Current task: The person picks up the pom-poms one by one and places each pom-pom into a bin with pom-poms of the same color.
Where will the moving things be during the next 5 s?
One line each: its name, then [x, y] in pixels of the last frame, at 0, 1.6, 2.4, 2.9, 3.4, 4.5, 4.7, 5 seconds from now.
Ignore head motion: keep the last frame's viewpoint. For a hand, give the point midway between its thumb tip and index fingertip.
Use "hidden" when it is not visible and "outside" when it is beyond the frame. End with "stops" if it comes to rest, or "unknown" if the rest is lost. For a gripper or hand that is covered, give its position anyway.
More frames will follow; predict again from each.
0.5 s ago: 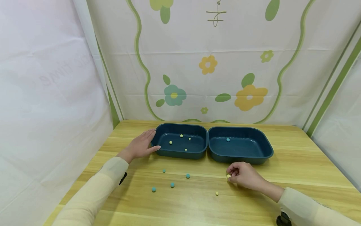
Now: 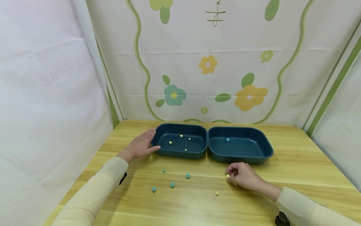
yellow pom-pom: [228, 176] [217, 160] [199, 142] [191, 135] [185, 133] [182, 135] stops
right hand: [227, 180] [217, 164] [199, 144] [190, 136] [184, 134] [181, 136] stops

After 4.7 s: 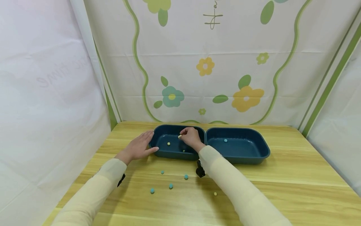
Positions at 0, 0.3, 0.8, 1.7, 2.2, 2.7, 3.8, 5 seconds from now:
yellow pom-pom: [180, 136] [180, 136] [170, 136] stops
right hand: [179, 137] [179, 137] [179, 135] [187, 136] [195, 144] [202, 155] [214, 184] [214, 197]

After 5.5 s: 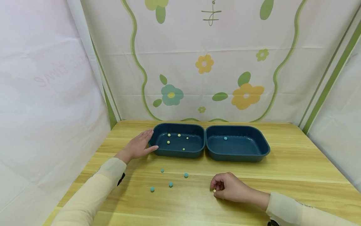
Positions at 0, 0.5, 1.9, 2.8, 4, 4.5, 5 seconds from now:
yellow pom-pom: [215, 191] [215, 189] [200, 152] [185, 135] [180, 135] [179, 143] [179, 143]
right hand: [213, 195] [214, 194] [200, 154] [184, 135] [178, 135] [178, 136] [181, 129]

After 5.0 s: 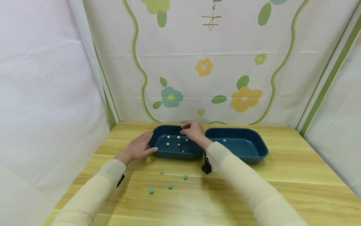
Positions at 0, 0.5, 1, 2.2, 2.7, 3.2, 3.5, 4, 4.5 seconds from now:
right hand: [181, 131] [192, 130] [209, 131] [255, 142] [261, 149] stops

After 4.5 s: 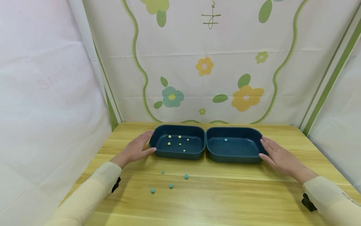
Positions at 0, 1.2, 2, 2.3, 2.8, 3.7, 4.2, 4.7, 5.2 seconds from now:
blue pom-pom: [153, 190] [153, 190] [153, 190] [153, 190] [153, 191] [157, 185] [170, 173] [187, 163] [202, 154]
left hand: [153, 141] [154, 175] [156, 195] [155, 196] [155, 196] [160, 190] [172, 177] [188, 168] [204, 157]

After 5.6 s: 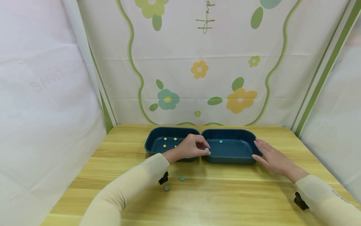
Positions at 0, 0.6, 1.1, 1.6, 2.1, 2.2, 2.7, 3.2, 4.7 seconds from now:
blue pom-pom: [206, 149] [219, 143] [222, 141] [205, 152] stops
left hand: [210, 153] [223, 146] [228, 144] [228, 143] [225, 142] [223, 141] [208, 140] [192, 145] [158, 171]

